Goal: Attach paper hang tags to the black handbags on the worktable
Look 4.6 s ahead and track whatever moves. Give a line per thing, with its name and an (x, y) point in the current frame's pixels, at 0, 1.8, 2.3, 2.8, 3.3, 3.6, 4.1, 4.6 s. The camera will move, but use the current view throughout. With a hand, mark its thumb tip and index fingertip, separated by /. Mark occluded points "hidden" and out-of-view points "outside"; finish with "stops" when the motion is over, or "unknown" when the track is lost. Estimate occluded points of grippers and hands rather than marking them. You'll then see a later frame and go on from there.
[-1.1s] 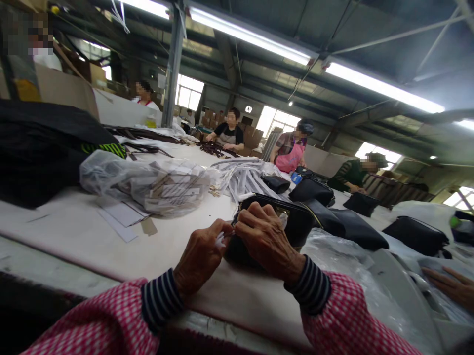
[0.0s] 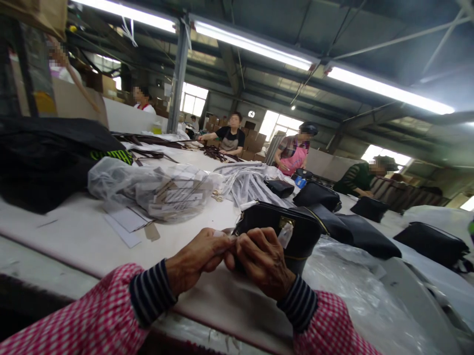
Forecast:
black handbag with gold zipper: (281, 235) hidden hidden (271, 245) (271, 240) (267, 237) stops
small white paper slips: (228, 237) hidden hidden (218, 246) (224, 249) (226, 246) (231, 244) (233, 246)
right hand: (237, 251)/(239, 255) outside outside outside (244, 252)/(249, 262) (235, 242)/(239, 250) (234, 240)/(236, 246) (232, 241)/(237, 247)

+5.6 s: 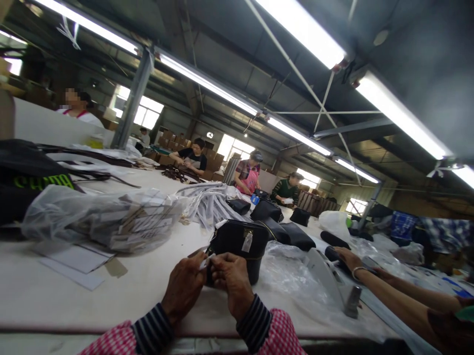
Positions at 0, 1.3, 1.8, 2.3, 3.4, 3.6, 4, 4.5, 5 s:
black handbag with gold zipper: (238, 249) (240, 246) (240, 246) (241, 240) (246, 242) (244, 244) (242, 239) (240, 244) (239, 242)
left hand: (205, 263)/(208, 272) (212, 254)/(204, 275) (212, 256)/(206, 276) (194, 271)/(205, 272) unknown
right hand: (210, 255)/(213, 262) (211, 256)/(213, 261) (209, 260)/(209, 255) (216, 259)/(206, 249) (215, 253)/(211, 254) (216, 251)/(210, 253) (213, 255)/(211, 261) stops

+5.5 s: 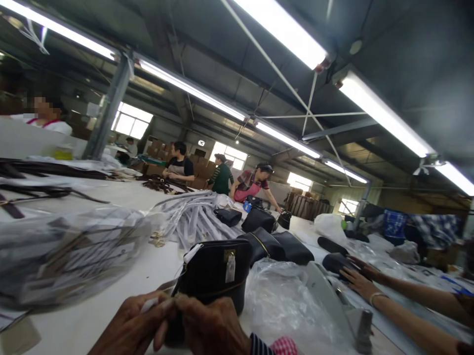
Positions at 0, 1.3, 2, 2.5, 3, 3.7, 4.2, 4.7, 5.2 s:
black handbag with gold zipper: (213, 278) (210, 290) (210, 290) (207, 281) (209, 277) (209, 279) (213, 279) stops
small white paper slips: (150, 306) (124, 347) outside (112, 341) (125, 319) (142, 313) (144, 310) (146, 314) (146, 310)
left hand: (175, 296)/(167, 328) (145, 291)/(167, 313) (126, 315)/(138, 335) (141, 335)/(130, 354) (148, 318)/(144, 327) (165, 316)/(162, 320) (168, 316)/(171, 311) (176, 305)/(174, 306) (178, 303)/(174, 311)
right hand: (184, 322)/(172, 307) outside (148, 343)/outside (169, 315)/(162, 324) (159, 312)/(163, 315) (185, 305)/(168, 310) (183, 301)/(178, 309) (185, 303)/(181, 307) (182, 304)/(183, 308)

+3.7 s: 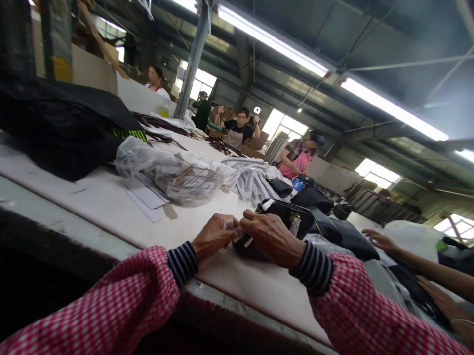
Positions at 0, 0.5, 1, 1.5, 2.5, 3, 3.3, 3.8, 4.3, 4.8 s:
small white paper slips: (230, 226) (229, 225) (231, 228) (232, 225) (240, 220) (245, 221) (242, 223) (241, 225) (235, 227) (234, 231)
left hand: (244, 234)/(241, 235) (246, 235)/(244, 233) (251, 231)/(246, 232) (254, 230)/(248, 234) (255, 229)/(252, 232) (253, 230)/(253, 236) (252, 225)/(250, 234) (251, 226)/(250, 225) (249, 228)/(250, 231) (248, 231)/(248, 233)
right hand: (255, 234)/(244, 232) (254, 231)/(251, 234) (255, 233)/(252, 234) (253, 233)/(253, 235) (258, 241)/(253, 237) (257, 232)/(252, 236) (256, 229)/(252, 230) (255, 228)/(253, 235) stops

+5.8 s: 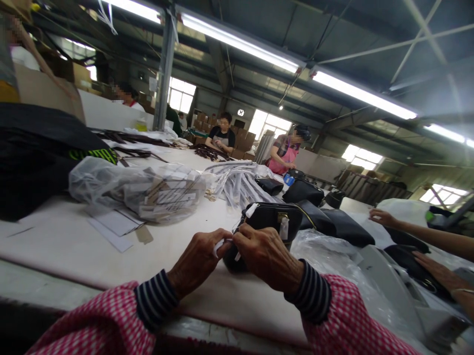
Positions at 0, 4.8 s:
left hand: (230, 242)/(234, 243) (239, 245)/(230, 251)
right hand: (242, 244)/(236, 246) (459, 335)/(465, 347)

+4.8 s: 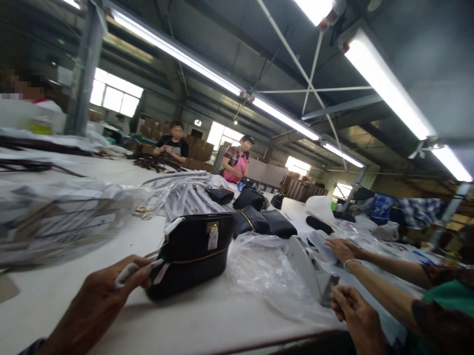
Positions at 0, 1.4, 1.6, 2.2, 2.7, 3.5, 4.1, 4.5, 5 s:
black handbag with gold zipper: (193, 254) (187, 248) (185, 253) (189, 251) (193, 248) (194, 249) (198, 245) (196, 246) (190, 245)
small white paper slips: (127, 273) (150, 276) (142, 273) (132, 272) (140, 267) (143, 259) (153, 264) (151, 272) (149, 283)
left hand: (156, 266)/(150, 277) (145, 278)/(152, 276) (145, 269)/(148, 277) (149, 263)/(148, 278) (147, 266)/(142, 282) (151, 264)/(139, 291) (139, 280)/(149, 285) (143, 283)/(148, 291) (145, 283)/(150, 286)
right hand: (330, 289)/(335, 296) (150, 261)/(157, 271) (148, 271)/(156, 275) (160, 271)/(156, 261) (161, 268)/(151, 268) (160, 268)/(155, 273) (162, 268)/(156, 253) (160, 268)/(159, 258) (155, 262)/(145, 268)

